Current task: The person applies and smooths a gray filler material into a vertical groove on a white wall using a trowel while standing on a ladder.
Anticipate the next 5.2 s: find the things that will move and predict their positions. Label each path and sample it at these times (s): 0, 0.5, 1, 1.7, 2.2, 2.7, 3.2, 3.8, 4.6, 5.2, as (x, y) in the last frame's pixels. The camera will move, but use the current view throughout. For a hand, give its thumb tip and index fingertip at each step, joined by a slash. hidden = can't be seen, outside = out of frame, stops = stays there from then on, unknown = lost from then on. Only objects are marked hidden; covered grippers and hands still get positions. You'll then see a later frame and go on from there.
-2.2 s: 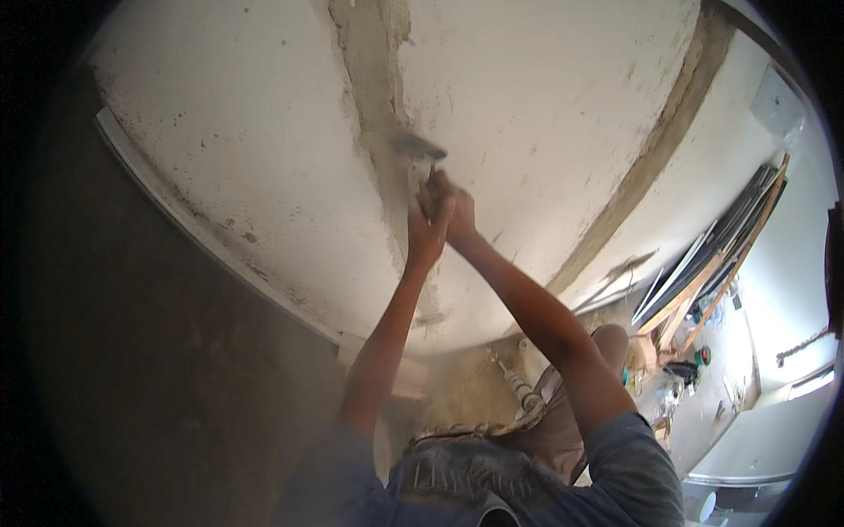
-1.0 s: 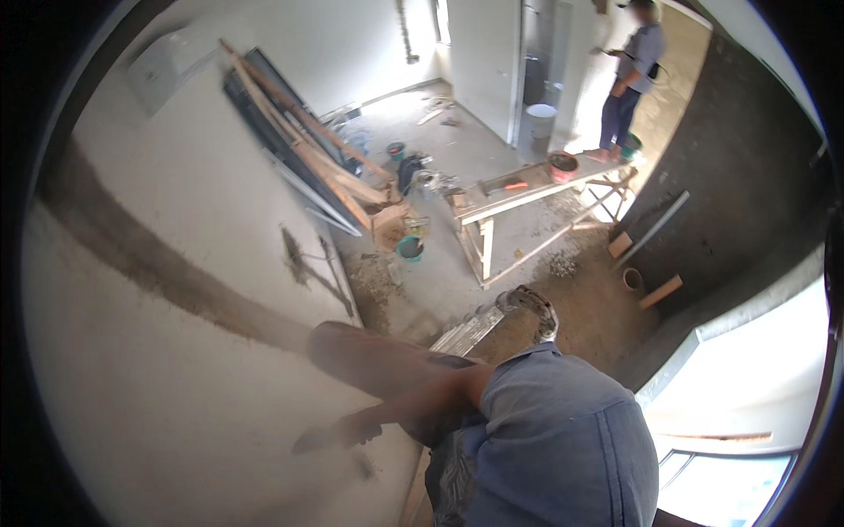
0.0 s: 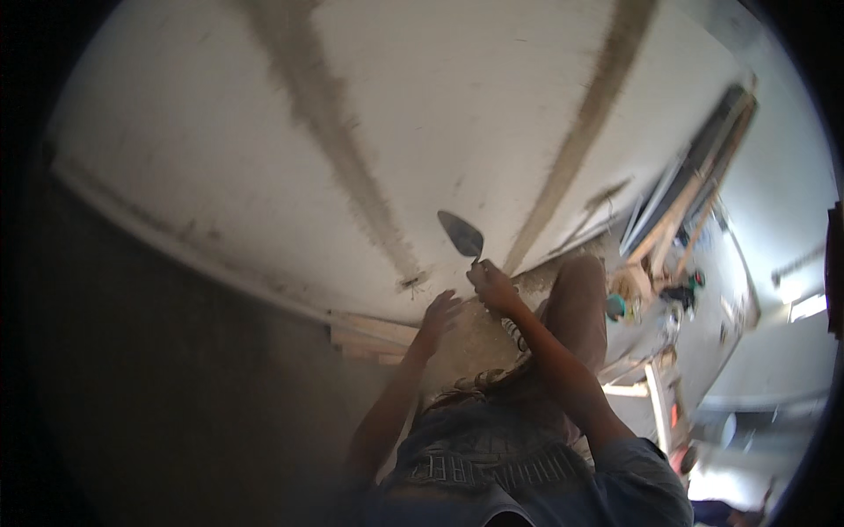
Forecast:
pointed metal trowel: (467, 242) (422, 182) (412, 144) (413, 150) (414, 138) (412, 162) (383, 103) (386, 110) (356, 41) (388, 145)
left hand: (443, 297)/(452, 291) (435, 209)/(439, 204) (421, 173)/(435, 166) (422, 171)/(435, 162) (424, 176)/(435, 165) (430, 180)/(436, 172) (410, 143)/(387, 141) (403, 139)/(393, 140) (413, 122)/(371, 114) (427, 171)/(393, 165)
right hand: (466, 270)/(474, 269) (429, 221)/(430, 221) (422, 181)/(425, 177) (421, 185)/(424, 175) (424, 190)/(428, 167) (430, 194)/(429, 190) (380, 148)/(388, 154) (384, 143)/(400, 148) (360, 85)/(379, 102) (396, 182)/(406, 179)

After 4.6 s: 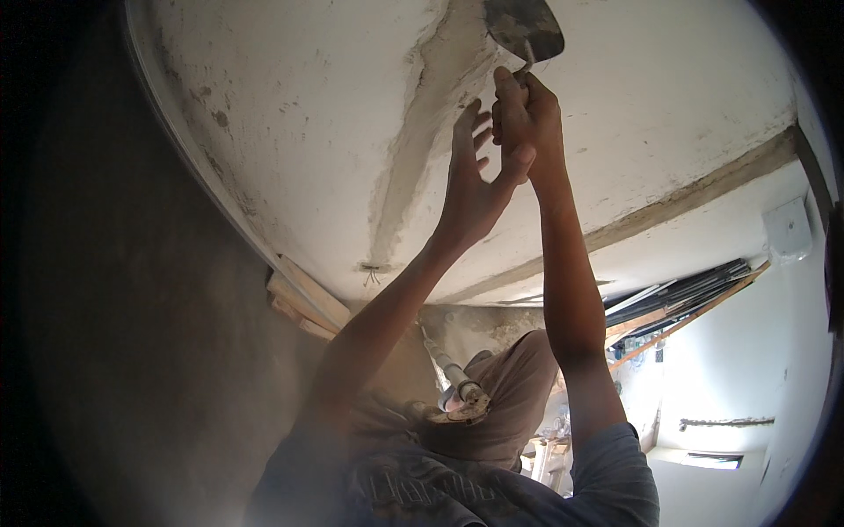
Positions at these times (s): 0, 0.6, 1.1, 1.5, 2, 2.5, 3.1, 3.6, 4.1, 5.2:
pointed metal trowel: (526, 34) (452, 144) (473, 120) (469, 129) (465, 122) (455, 156) (453, 155) (447, 183) (447, 183) (439, 190)
left hand: (530, 154)/(475, 109) (480, 197)/(448, 168) (488, 190)/(453, 156) (486, 191)/(452, 157) (483, 191)/(452, 159) (469, 206)/(443, 176) (462, 215)/(436, 186) (458, 229)/(434, 202) (457, 232)/(433, 205) (451, 232)/(427, 208)
right hand: (497, 75)/(495, 104) (432, 183)/(442, 186) (446, 153)/(453, 165) (444, 153)/(450, 165) (437, 163)/(449, 173) (441, 170)/(441, 181) (432, 189)/(434, 199) (429, 206)/(434, 212) (426, 206)/(430, 217) (423, 207)/(422, 218)

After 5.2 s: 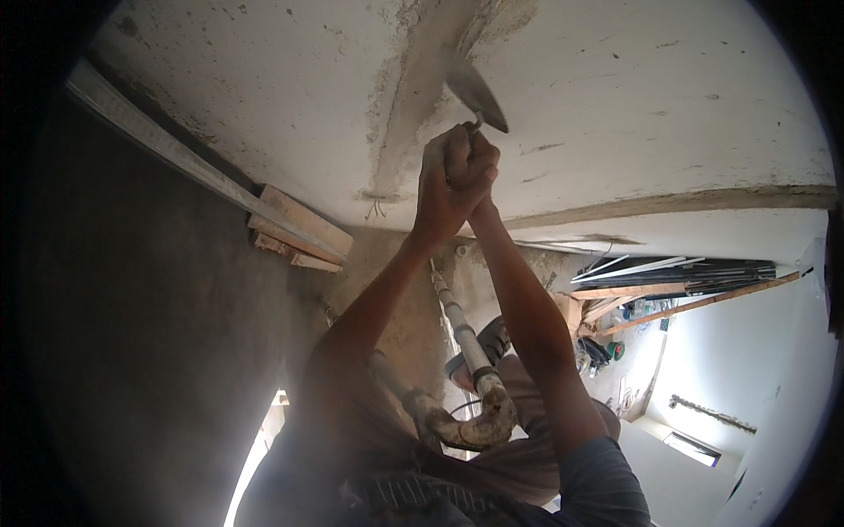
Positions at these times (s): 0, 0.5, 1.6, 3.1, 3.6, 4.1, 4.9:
pointed metal trowel: (480, 103) (483, 102) (458, 141) (425, 220) (562, 268) (648, 265) (547, 263)
left hand: (494, 169)/(459, 128) (482, 176)/(453, 134) (465, 187)/(441, 154) (448, 265)/(434, 245) (313, 315)/(307, 306) (294, 132)/(319, 138) unknown
right hand: (452, 126)/(449, 141) (446, 129)/(451, 140) (430, 164)/(435, 170) (429, 242)/(436, 246) (569, 313)/(567, 307) (605, 279)/(591, 267) (541, 307)/(542, 295)

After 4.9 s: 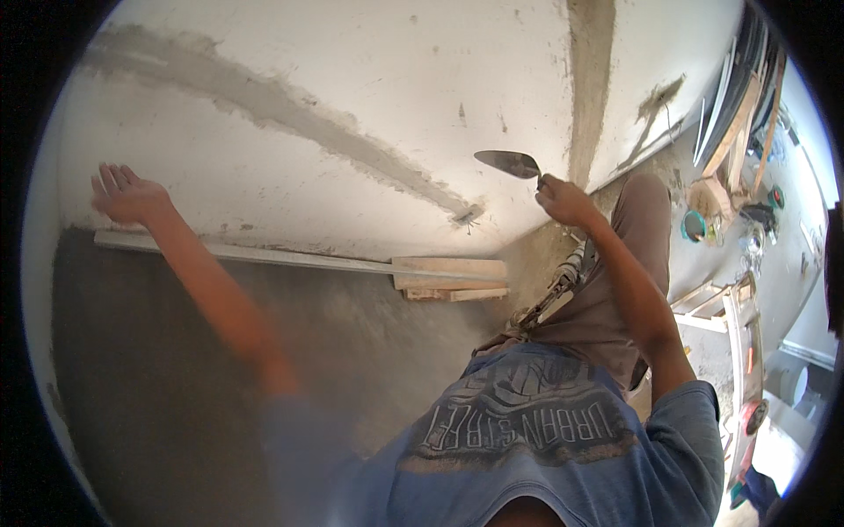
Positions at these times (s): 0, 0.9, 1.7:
pointed metal trowel: (518, 166) (351, 129) (316, 71)
left hand: (98, 190)/(100, 168) (141, 106)/(110, 111) (131, 111)/(106, 116)
right hand: (539, 193)/(544, 186) (370, 138)/(383, 126) (335, 96)/(352, 86)

